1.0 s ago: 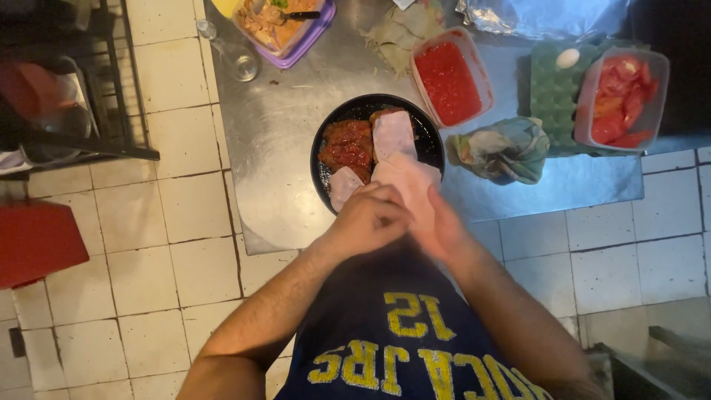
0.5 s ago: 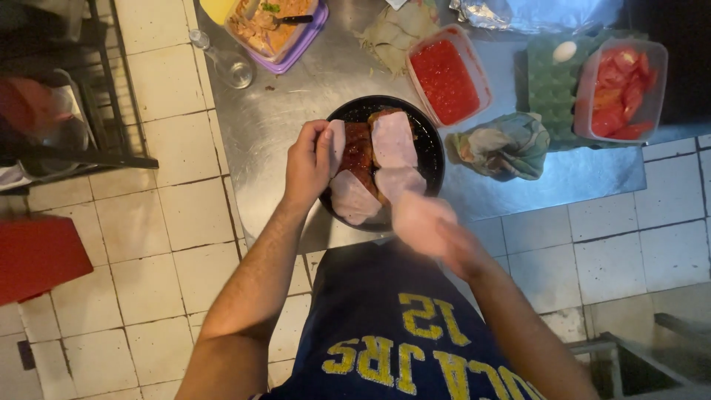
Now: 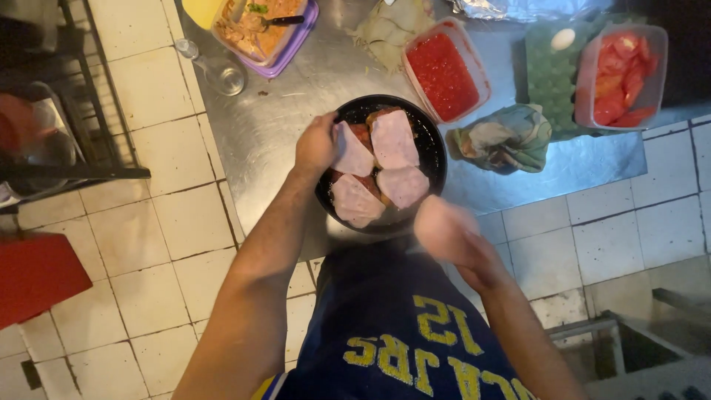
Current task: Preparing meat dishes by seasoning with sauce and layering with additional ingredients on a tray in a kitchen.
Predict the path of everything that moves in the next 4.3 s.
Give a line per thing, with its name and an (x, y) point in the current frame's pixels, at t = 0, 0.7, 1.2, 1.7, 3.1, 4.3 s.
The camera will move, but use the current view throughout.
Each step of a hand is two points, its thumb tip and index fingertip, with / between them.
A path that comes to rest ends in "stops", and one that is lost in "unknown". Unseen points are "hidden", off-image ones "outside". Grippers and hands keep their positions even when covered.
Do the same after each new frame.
stack of pink ham slices: (444, 229) (420, 209) (415, 204) (375, 241) (97, 289) outside
left hand: (337, 127)/(338, 116) (384, 199)/(381, 189) (433, 246)/(425, 237) (406, 272)/(396, 263) (59, 299)/(57, 297) outside
right hand: (463, 227)/(437, 218) (464, 191)/(417, 191) (447, 186)/(406, 185) (394, 213)/(358, 223) (120, 258)/(126, 259) outside

